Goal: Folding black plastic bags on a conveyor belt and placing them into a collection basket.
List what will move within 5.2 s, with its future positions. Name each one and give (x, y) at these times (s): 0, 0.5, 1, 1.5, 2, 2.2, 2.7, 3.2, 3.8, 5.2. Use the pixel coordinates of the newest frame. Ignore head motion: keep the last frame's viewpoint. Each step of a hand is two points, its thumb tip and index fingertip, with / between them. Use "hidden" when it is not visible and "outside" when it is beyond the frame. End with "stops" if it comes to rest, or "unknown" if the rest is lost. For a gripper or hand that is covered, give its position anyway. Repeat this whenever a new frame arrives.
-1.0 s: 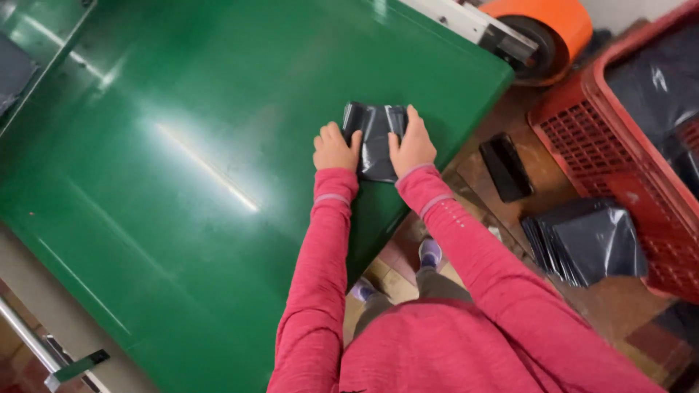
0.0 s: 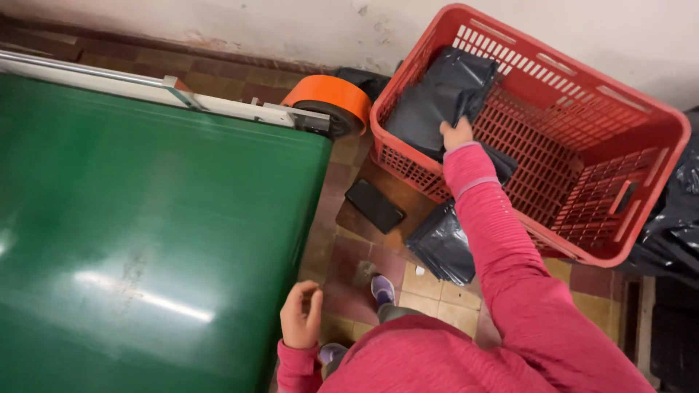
folded black plastic bag bundle: (459, 87) (132, 378) stops
black plastic bag: hidden (21, 202) (21, 202) (212, 269) (159, 329) (186, 287) (188, 292) (174, 318) (192, 323) (184, 389)
left hand: (319, 292)/(314, 285) (314, 321)/(321, 332) (314, 336)/(289, 334) (286, 315)/(273, 299) (169, 376)/(159, 369) (111, 333)/(112, 331) (120, 329)/(102, 336) (135, 367)/(163, 324) (246, 345)/(246, 340) outside
right hand: (443, 120)/(461, 113) (376, 196)/(379, 194) (327, 234)/(321, 239) (345, 252)/(334, 240) (276, 231)/(261, 227) (189, 226)/(183, 213) (168, 240)/(155, 221) (220, 278)/(210, 285) (252, 344)/(229, 344) outside

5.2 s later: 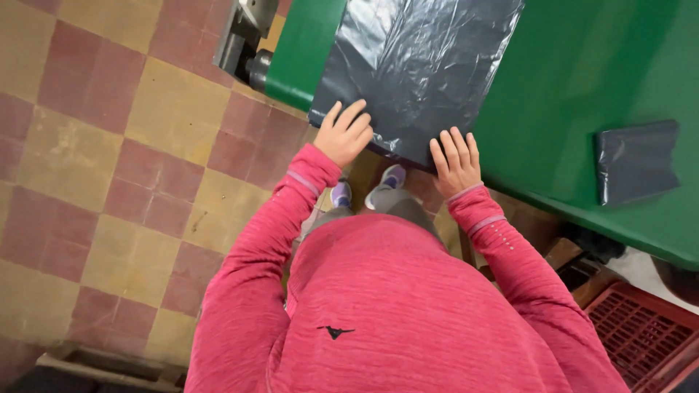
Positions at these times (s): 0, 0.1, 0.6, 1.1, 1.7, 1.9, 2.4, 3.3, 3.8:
black plastic bag: (637, 163) (637, 163) (637, 163) (637, 163) (637, 163) (637, 163) (637, 163) (637, 163) outside
black plastic bag: (421, 60) (418, 63) (452, 53) (424, 67) (425, 53) (430, 55) (443, 78) (530, 130) (641, 107)
left hand: (364, 135)/(366, 131) (361, 144)/(363, 139) (370, 99)/(370, 87) outside outside outside (422, 95)/(416, 97) (564, 104)/(559, 92) (692, 79)/(674, 70)
right hand: (434, 163)/(431, 140) (438, 162)/(430, 141) (510, 129)/(513, 120) outside (497, 52)/(500, 38) (480, 80)/(482, 69) (411, 121)/(407, 96) (575, 149)/(583, 144) outside

